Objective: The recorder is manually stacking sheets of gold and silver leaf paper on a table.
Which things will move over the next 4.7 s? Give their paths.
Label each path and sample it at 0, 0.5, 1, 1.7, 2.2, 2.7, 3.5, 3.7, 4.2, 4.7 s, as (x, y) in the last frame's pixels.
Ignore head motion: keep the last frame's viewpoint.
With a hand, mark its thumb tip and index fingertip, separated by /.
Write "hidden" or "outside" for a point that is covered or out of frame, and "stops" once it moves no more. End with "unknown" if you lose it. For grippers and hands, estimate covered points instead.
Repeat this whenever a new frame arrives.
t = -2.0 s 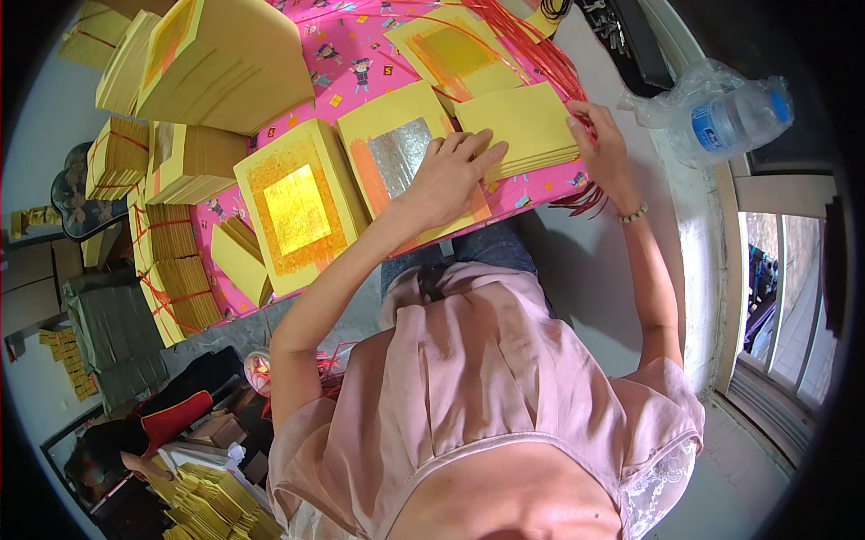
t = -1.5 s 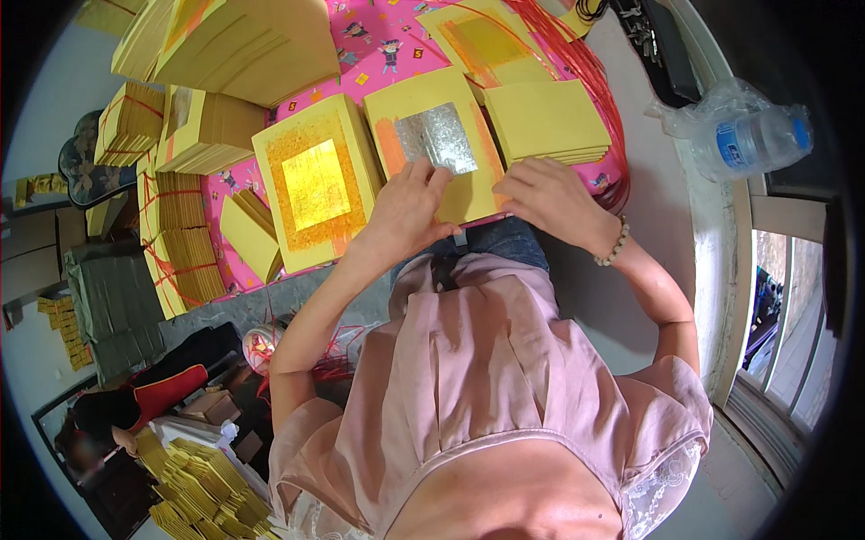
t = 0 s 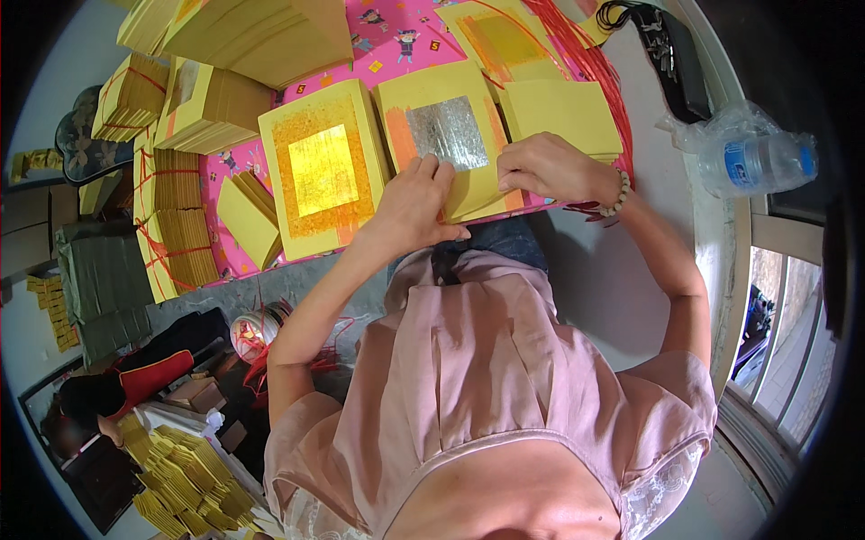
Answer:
yellow paper sheet with silver leaf: (446, 138) (441, 121) (439, 98) (444, 102) (444, 104) (443, 106) (433, 96) stops
left hand: (460, 227)/(450, 181) (443, 182)/(435, 161) (469, 178)/(466, 114) (470, 172)/(459, 106) (469, 174)/(457, 109) (471, 175)/(457, 113) (476, 187)/(451, 117) (475, 192)/(452, 116) (469, 203)/(457, 119) (468, 200)/(455, 118)
right hand: (505, 188)/(513, 180) (485, 156)/(490, 142) (454, 71)/(461, 65) (423, 81)/(426, 75) (425, 83)/(426, 74) (428, 82)/(425, 68) (461, 132)/(469, 120) (471, 137)/(475, 124) (467, 176)/(471, 130) (455, 176)/(464, 129)

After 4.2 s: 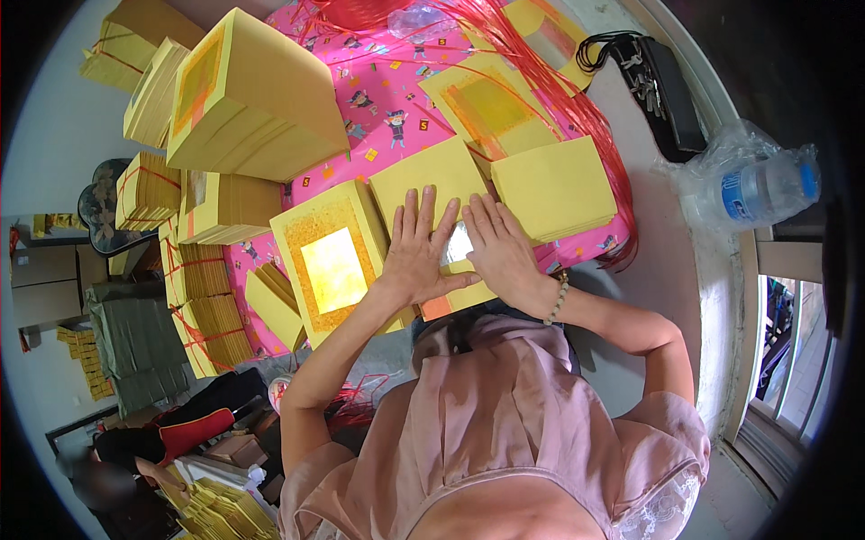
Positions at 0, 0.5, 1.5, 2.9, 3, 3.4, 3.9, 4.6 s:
yellow paper sheet with silver leaf: (430, 181) (428, 179) (431, 189) (426, 175) (431, 160) (532, 167) (552, 183) (554, 189)
right hand: (471, 253)/(469, 208) (460, 254)/(463, 207) (466, 244)/(443, 216) (443, 189)/(443, 164) (460, 162)/(467, 131) (586, 161)/(581, 133) (595, 182)/(592, 157) (591, 189)/(592, 164)

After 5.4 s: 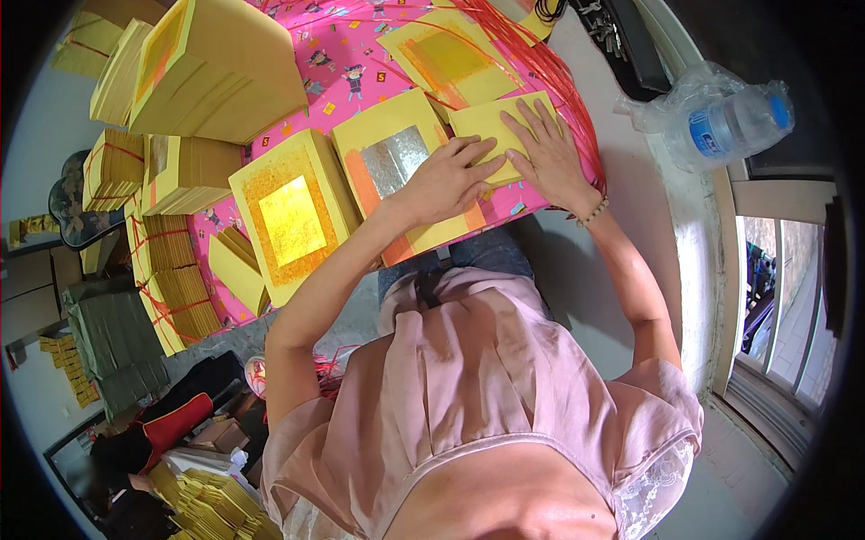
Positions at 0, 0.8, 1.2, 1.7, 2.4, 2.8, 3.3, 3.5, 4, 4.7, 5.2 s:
yellow paper sheet with silver leaf: (396, 162) (396, 162) (391, 177) (385, 180) (385, 178) (385, 179) (386, 179) (386, 180) (375, 175) (370, 130) (385, 130)
left hand: (484, 189)/(503, 157) (425, 258)/(414, 217) (420, 257)/(411, 223) (417, 249)/(405, 222) (417, 242)/(402, 223) (417, 243)/(401, 226) (417, 243)/(402, 225) (416, 244)/(401, 225) (403, 222)/(403, 210) (426, 206)/(415, 146) unknown
right hand: (510, 152)/(506, 114) (476, 238)/(465, 217) (475, 230)/(475, 219) (461, 209)/(470, 200) (456, 199)/(467, 192) (458, 200)/(467, 193) (460, 201)/(469, 193) (459, 202)/(469, 192) (450, 209)/(448, 189) (397, 99)/(404, 95) (378, 108)/(380, 99)

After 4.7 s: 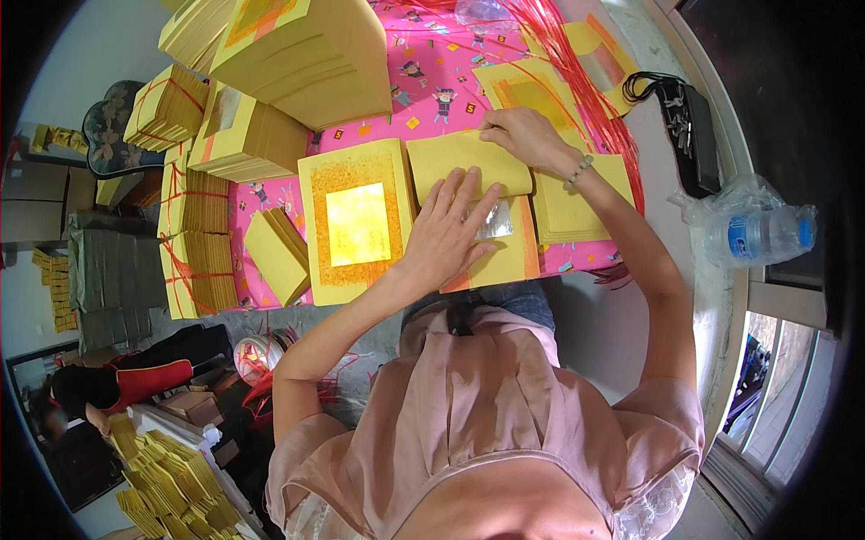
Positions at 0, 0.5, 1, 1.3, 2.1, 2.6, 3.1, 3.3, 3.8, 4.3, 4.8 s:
yellow paper sheet with silver leaf: (469, 163) (470, 165) (470, 167) (468, 165) (464, 163) (463, 163) (463, 163) (463, 164) (464, 159) (487, 143) (588, 177)
right hand: (483, 135)/(488, 133) (460, 137)/(461, 129) (459, 146)/(459, 136) (463, 140)/(465, 123) (489, 198)/(503, 193) (478, 201)/(493, 192) (477, 203)/(494, 190) (480, 206)/(493, 187) (481, 193)/(485, 183) (495, 160)/(502, 132) (628, 176)/(629, 158)

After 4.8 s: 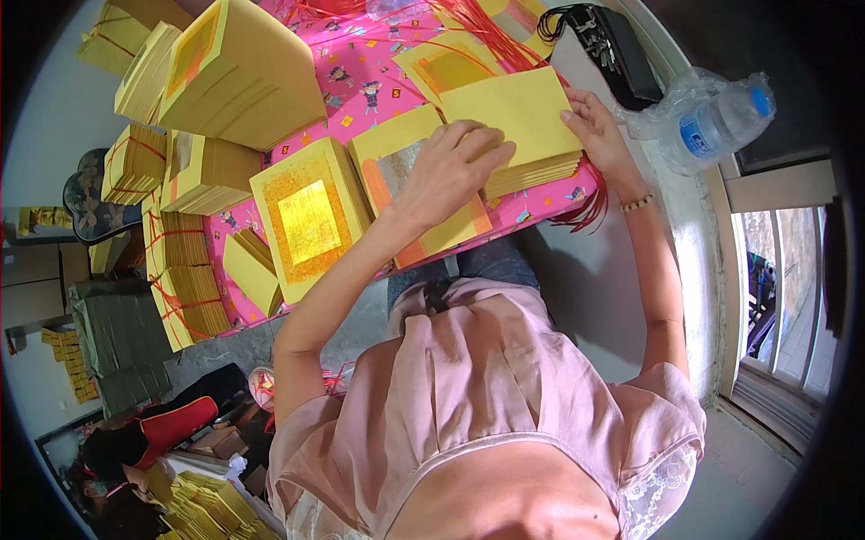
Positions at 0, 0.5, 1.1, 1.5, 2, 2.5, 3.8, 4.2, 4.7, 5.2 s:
yellow paper sheet with silver leaf: (510, 119) (517, 137) (512, 147) (505, 148) (501, 130) stops
yellow paper sheet with silver leaf: (404, 171) (404, 171) (404, 171) (404, 171) (404, 171) (406, 182) (404, 181) (397, 177) (384, 141) (393, 141)
left hand: (482, 173)/(507, 146) (490, 195)/(507, 166) (489, 198)/(504, 175) (471, 201)/(493, 171) (432, 260)/(427, 209) (432, 261)/(423, 226) (429, 250)/(415, 227) (418, 225)/(412, 216) (420, 205)/(417, 152) (428, 203)/(413, 148)
right hand: (560, 111)/(559, 94) (560, 131)/(559, 115) (540, 143)/(547, 110) (518, 159)/(519, 122) (487, 178)/(482, 153) (484, 231)/(483, 224) (475, 217)/(482, 210) (459, 209)/(457, 201) (409, 118)/(414, 112) (398, 121)/(398, 114)

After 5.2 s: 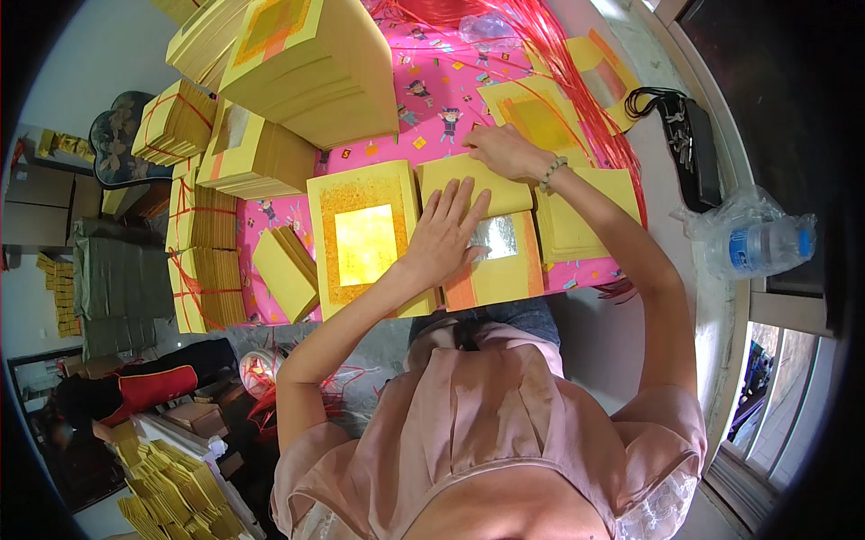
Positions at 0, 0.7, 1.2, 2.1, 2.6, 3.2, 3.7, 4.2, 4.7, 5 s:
yellow paper sheet with silver leaf: (474, 185) (476, 188) (469, 178) (468, 182) (470, 183) (471, 181) (467, 173) (472, 164) (488, 130) (529, 146)
left hand: (483, 248)/(485, 192) (491, 257)/(484, 198) (492, 265)/(484, 201) (484, 276)/(470, 217) (485, 272)/(467, 218) (491, 267)/(464, 218) (457, 215)/(449, 177) (441, 155)/(402, 147) (449, 177)/(438, 130) (493, 181)/(474, 139)
right hand: (470, 156)/(470, 148) (465, 165)/(463, 157) (500, 216)/(501, 209) (486, 219)/(500, 209) (485, 224)/(497, 211) (484, 222)/(496, 204) (485, 210)/(485, 196) (498, 195)/(502, 186) (557, 154)/(563, 127) (588, 177)/(588, 151)

